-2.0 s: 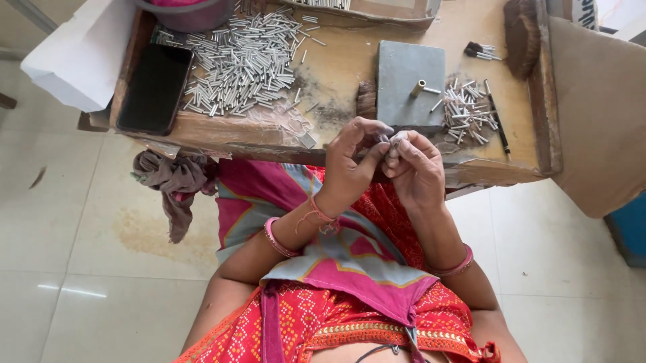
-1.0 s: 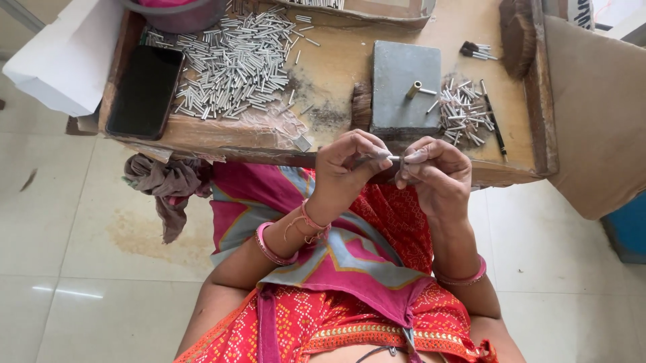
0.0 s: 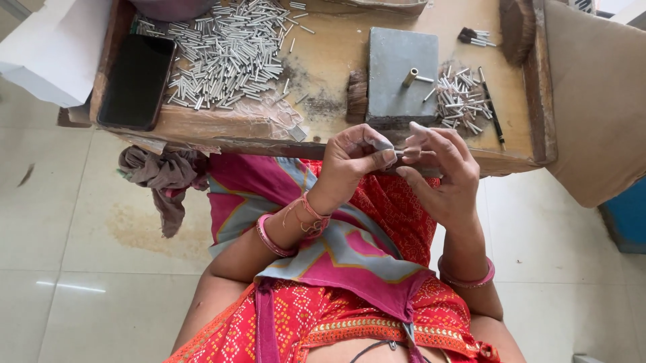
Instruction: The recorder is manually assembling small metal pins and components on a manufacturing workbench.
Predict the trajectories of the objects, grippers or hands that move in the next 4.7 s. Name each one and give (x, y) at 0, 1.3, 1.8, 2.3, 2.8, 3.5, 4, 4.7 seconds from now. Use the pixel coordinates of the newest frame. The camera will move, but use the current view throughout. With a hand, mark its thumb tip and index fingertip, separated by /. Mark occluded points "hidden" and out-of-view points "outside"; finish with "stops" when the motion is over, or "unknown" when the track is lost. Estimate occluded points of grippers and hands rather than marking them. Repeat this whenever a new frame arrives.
small silver metal tube: (399, 152) (390, 156) (389, 156) (395, 158) (398, 165) (388, 145) hidden hidden
left hand: (391, 154)/(384, 150) (386, 160)/(381, 158) (385, 157)/(378, 158) (393, 158)/(382, 161) (395, 161)/(385, 167) (389, 152)/(377, 152) (356, 127)/(358, 85) (346, 109)/(348, 94)
right hand: (401, 163)/(411, 135) (403, 161)/(406, 158) (395, 160)/(401, 153) (399, 163)/(406, 159) (403, 166)/(412, 161) (390, 165)/(399, 154) (429, 103)/(435, 102) (363, 122)/(364, 108)

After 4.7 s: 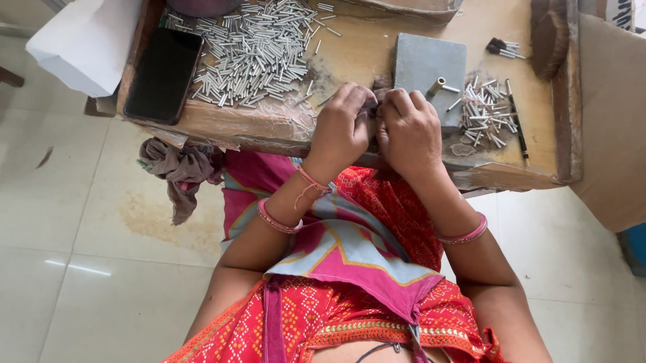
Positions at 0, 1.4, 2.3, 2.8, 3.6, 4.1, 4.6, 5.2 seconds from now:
small silver metal tube: hidden (398, 148) (408, 142) (411, 149) (416, 162) stops
left hand: (367, 108)/(369, 93) (398, 147)/(397, 148) (395, 147)/(405, 136) (403, 166)/(413, 148) (411, 165)/(402, 159) stops
right hand: (381, 123)/(384, 108) (406, 159)/(415, 149) (412, 152)/(413, 148) (427, 153)/(422, 151) (438, 166)/(435, 160) (427, 167)/(429, 161) (424, 167)/(428, 161) (428, 173)/(436, 155)

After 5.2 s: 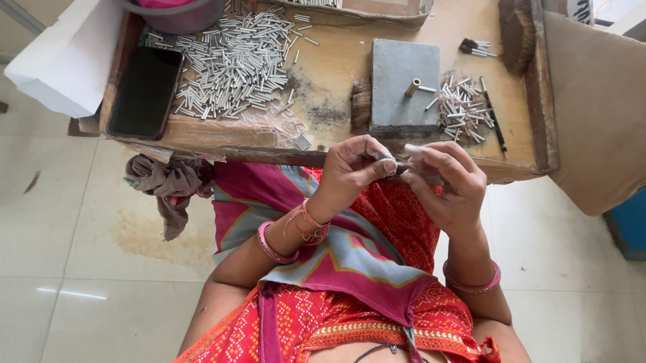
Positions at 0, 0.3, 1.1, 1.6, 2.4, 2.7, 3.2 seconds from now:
small silver metal tube: (398, 163) (398, 165) (388, 151) (391, 151) (408, 159) (414, 162) (410, 167)
left hand: (391, 165)/(387, 161) (394, 168)/(388, 163) (386, 154)/(376, 152) (385, 149)/(379, 151) (405, 161)/(396, 160) (410, 161)/(398, 166) (410, 165)/(402, 165)
right hand: (409, 171)/(415, 153) (408, 169)/(411, 156) (411, 170)/(418, 160) (399, 155)/(401, 147) (418, 163)/(424, 159) (422, 169)/(427, 166) (422, 172)/(427, 166)

